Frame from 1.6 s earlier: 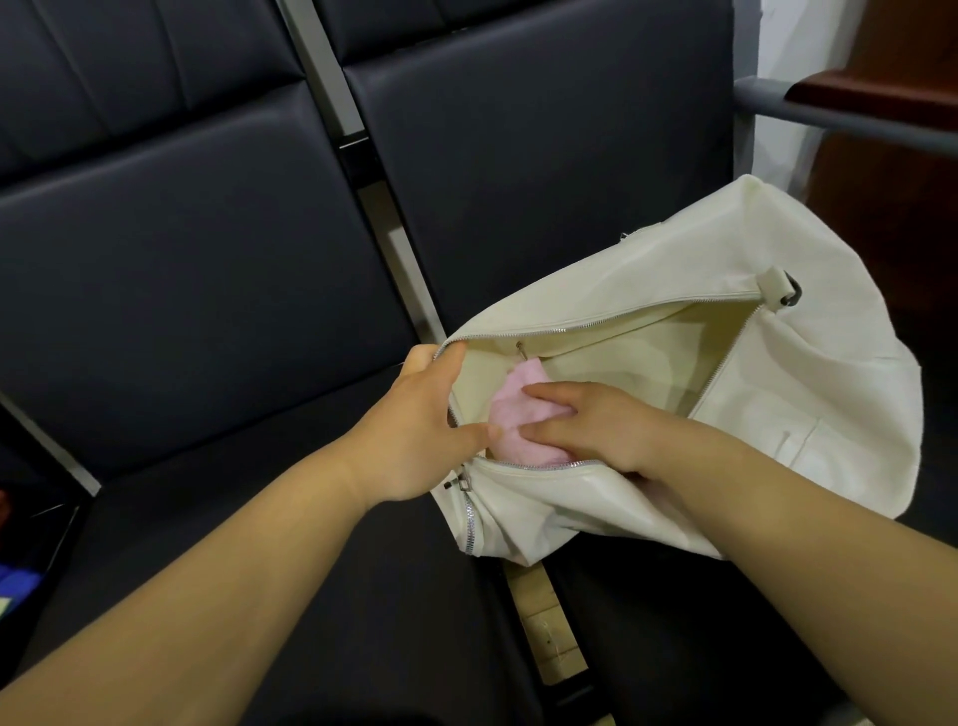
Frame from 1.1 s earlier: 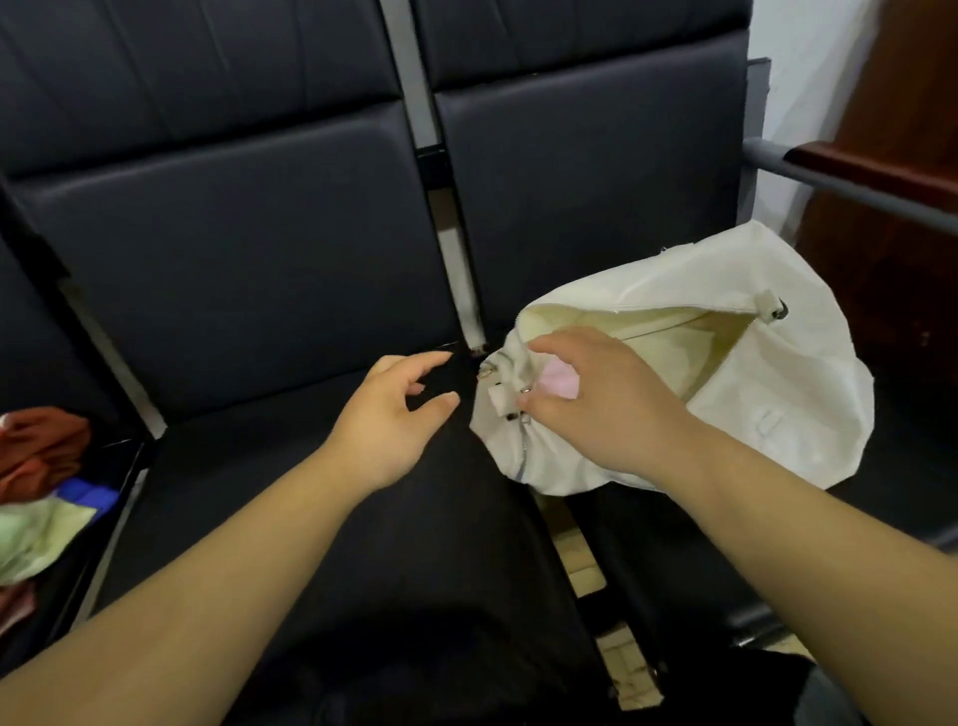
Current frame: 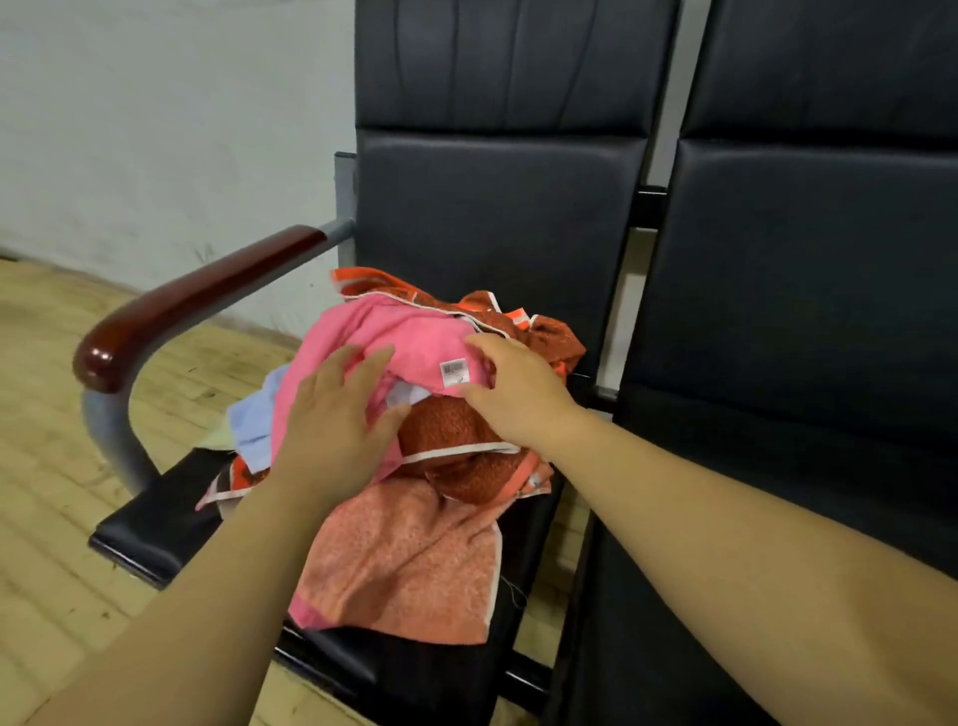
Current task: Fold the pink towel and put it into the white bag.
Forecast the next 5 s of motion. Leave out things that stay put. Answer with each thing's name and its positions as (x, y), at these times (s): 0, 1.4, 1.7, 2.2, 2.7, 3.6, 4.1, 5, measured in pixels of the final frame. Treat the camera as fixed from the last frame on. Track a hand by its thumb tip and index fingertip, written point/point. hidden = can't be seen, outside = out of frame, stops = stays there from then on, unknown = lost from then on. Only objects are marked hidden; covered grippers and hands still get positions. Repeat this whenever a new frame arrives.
bright pink towel: (416, 341) (551, 452) (583, 437) (638, 568) (614, 555) (908, 715) outside outside
left hand: (403, 404)/(387, 358) (512, 449)/(499, 388) (495, 438)/(493, 400) (556, 513)/(543, 438) (561, 533)/(542, 451) (828, 702)/(817, 642) outside/(724, 664) outside
right hand: (463, 385)/(469, 339) (648, 511)/(617, 443) (711, 407)/(716, 347) (722, 616)/(680, 513) (647, 607)/(630, 526) outside/(934, 649) outside/(876, 662) outside

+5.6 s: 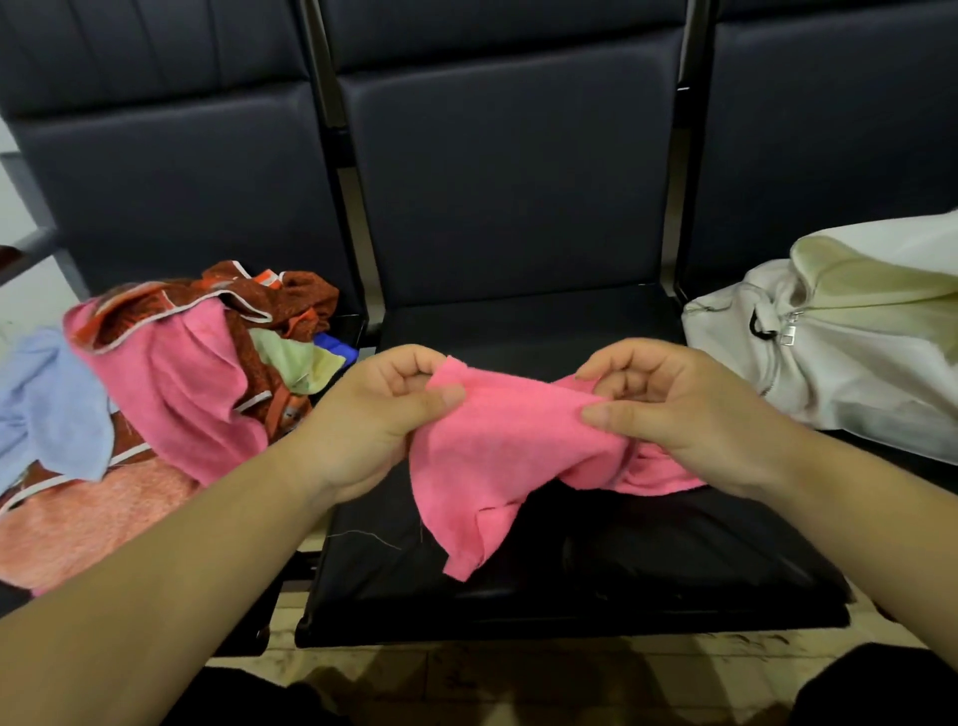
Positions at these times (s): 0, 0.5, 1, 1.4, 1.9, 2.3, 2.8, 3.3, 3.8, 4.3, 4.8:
bright pink towel: (531, 442) (543, 450) (557, 442) (558, 434) (559, 472) (561, 487) (567, 482) (570, 453) (576, 414) (612, 226) (537, 194)
left hand: (472, 399)/(463, 382) (521, 371)/(515, 366) (536, 432)/(516, 395) (513, 373)/(518, 378) (547, 412)/(535, 405) (514, 438)/(519, 429) (480, 498)/(492, 475) (473, 442)/(493, 414) (416, 321)/(447, 331) (391, 98)/(446, 84) outside
right hand: (588, 419)/(575, 382) (562, 386)/(561, 360) (582, 368)/(573, 344) (610, 373)/(596, 346) (584, 431)/(599, 408) (615, 478)/(566, 485) (593, 475)/(585, 463) (611, 460)/(574, 416) (610, 423)/(585, 397) outside outside

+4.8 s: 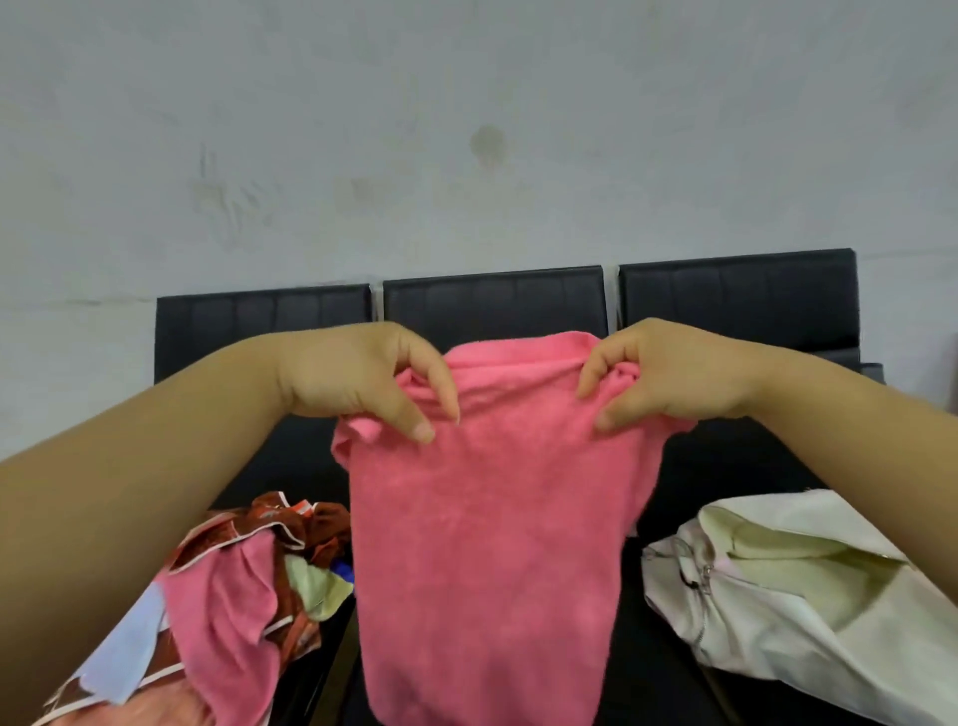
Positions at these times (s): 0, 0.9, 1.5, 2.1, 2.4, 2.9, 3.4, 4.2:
bright pink towel: (494, 531) (503, 533) (519, 532) (533, 535) (512, 538) (481, 410) (487, 561) (505, 711)
left hand: (434, 443)/(453, 419) (423, 436)/(438, 455) (421, 460)/(446, 461) (437, 459)/(457, 442) (421, 460)/(453, 435) (411, 345)/(439, 326) (422, 619)/(444, 600) (426, 725)/(432, 723)
right hand: (589, 429)/(581, 402) (558, 380)/(538, 388) (603, 412)/(564, 405) (601, 456)/(552, 436) (584, 448)/(535, 429) (550, 336)/(508, 325) (563, 612)/(532, 601) outside/(558, 720)

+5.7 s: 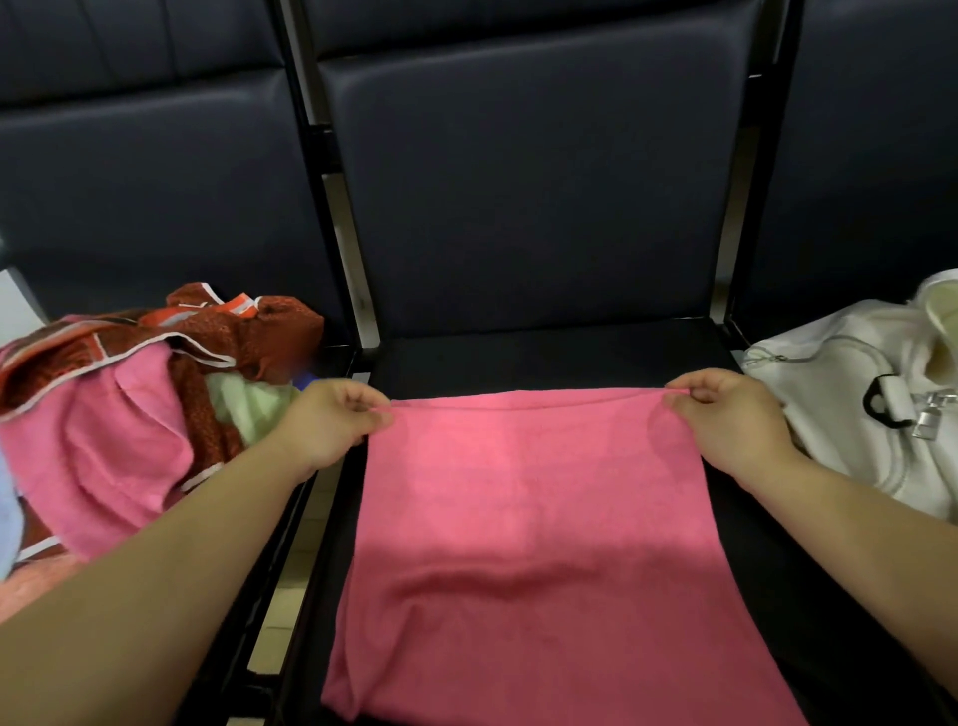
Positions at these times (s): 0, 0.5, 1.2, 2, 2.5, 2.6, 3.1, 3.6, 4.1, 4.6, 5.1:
bright pink towel: (539, 554) (543, 537) (540, 537) (537, 539) (529, 265) (533, 153) (536, 492) (533, 484) (531, 459) (535, 460) (532, 503)
left hand: (386, 425)/(389, 422) (396, 390)/(400, 395) (396, 414)/(395, 413) (374, 418)/(378, 418) (260, 119)/(238, 70) (205, 20)/outside (327, 565)/(340, 544) (340, 423)/(343, 394) (387, 401)/(386, 378) (521, 517)/(513, 462) (542, 604)/(532, 521)
right hand: (670, 393)/(666, 384) (666, 378)/(663, 374) (665, 399)/(658, 386) (663, 396)/(662, 382) (784, 73)/(805, 33) outside (741, 538)/(731, 512) (708, 417)/(710, 394) (671, 380)/(673, 366) (653, 465)/(638, 422) (640, 641)/(615, 603)

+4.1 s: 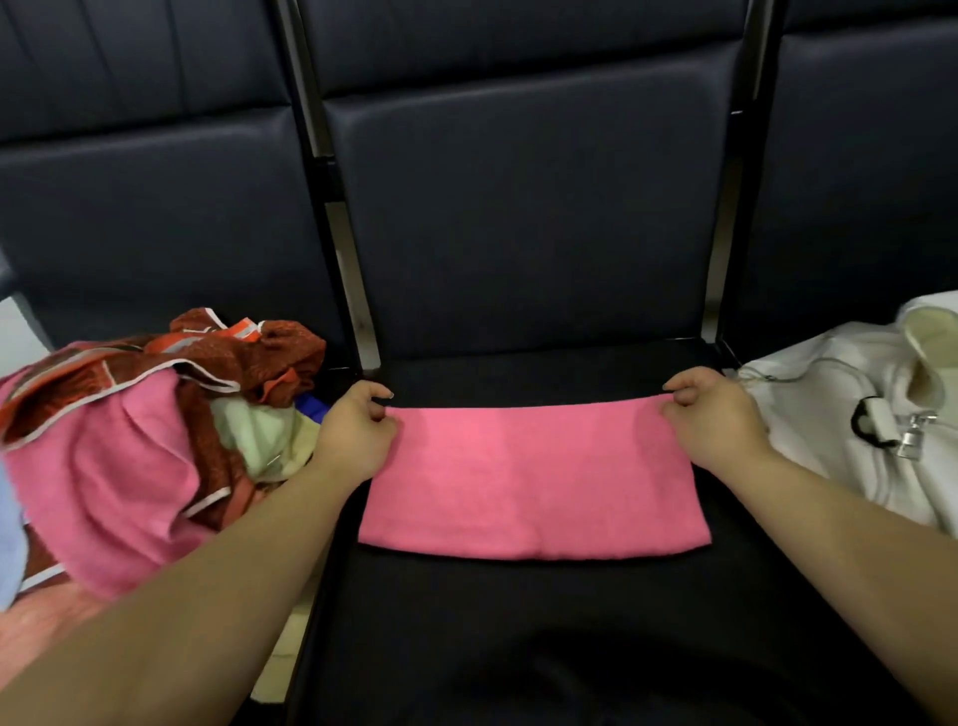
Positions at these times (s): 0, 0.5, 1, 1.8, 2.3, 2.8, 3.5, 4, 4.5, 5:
bright pink towel: (531, 479) (535, 480) (533, 524) (535, 645) (525, 578) (520, 545) (518, 569) (538, 623) (544, 600) (543, 587)
left hand: (389, 423)/(387, 400) (523, 538)/(514, 483) (545, 626)/(534, 542) outside/(500, 720) (424, 501)/(434, 482) (437, 458)/(432, 444) (475, 669)/(496, 594) (460, 609)/(471, 577) (470, 602)/(464, 523) (471, 560)/(466, 536)
right hand: (666, 400)/(667, 386) (651, 484)/(635, 442) (643, 661)/(617, 624) outside/(636, 701) (588, 500)/(588, 466) (565, 455)/(575, 445) (587, 629)/(556, 591) (609, 681)/(576, 596) (597, 592)/(591, 543) (590, 568)/(587, 520)

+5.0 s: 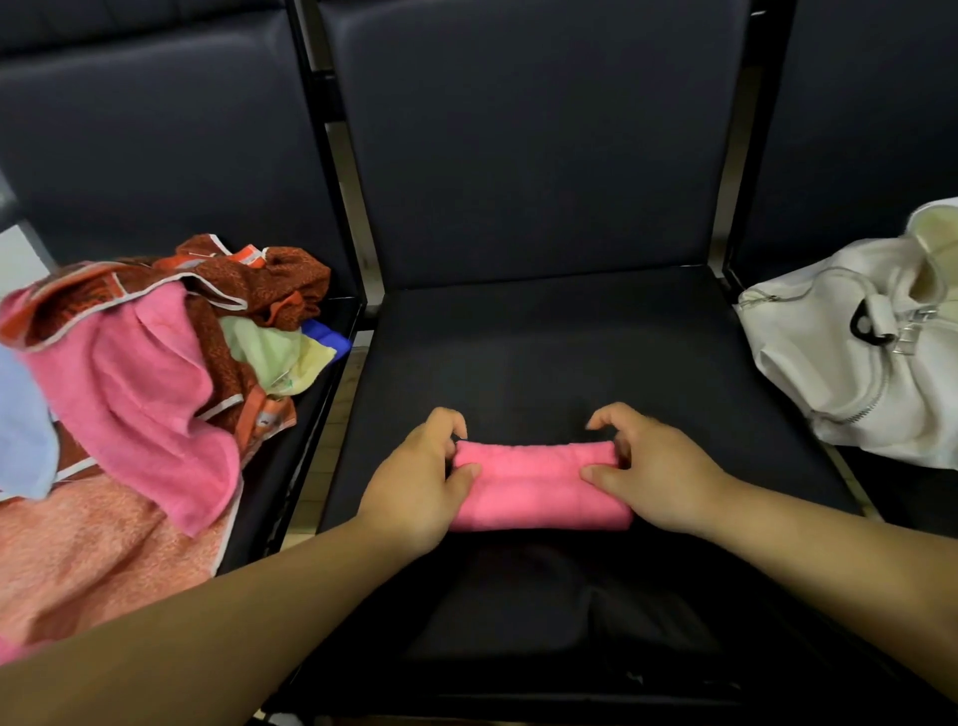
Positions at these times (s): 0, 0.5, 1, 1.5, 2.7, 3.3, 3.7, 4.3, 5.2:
bright pink towel: (539, 486) (564, 501) (574, 514) (853, 306) outside outside outside outside hidden
white zippered bag: (864, 341) (864, 341) (864, 341) (864, 341) outside outside outside outside (730, 322)
left hand: (472, 461)/(467, 438) (511, 485)/(512, 443) (511, 500)/(524, 449) (791, 304)/(784, 215) (938, 255)/(926, 222) outside outside outside (122, 419)/(115, 362)
right hand: (585, 471)/(583, 429) (588, 499)/(580, 481) (567, 526)/(532, 485) (858, 327)/(854, 232) outside outside outside outside (263, 423)/(276, 362)

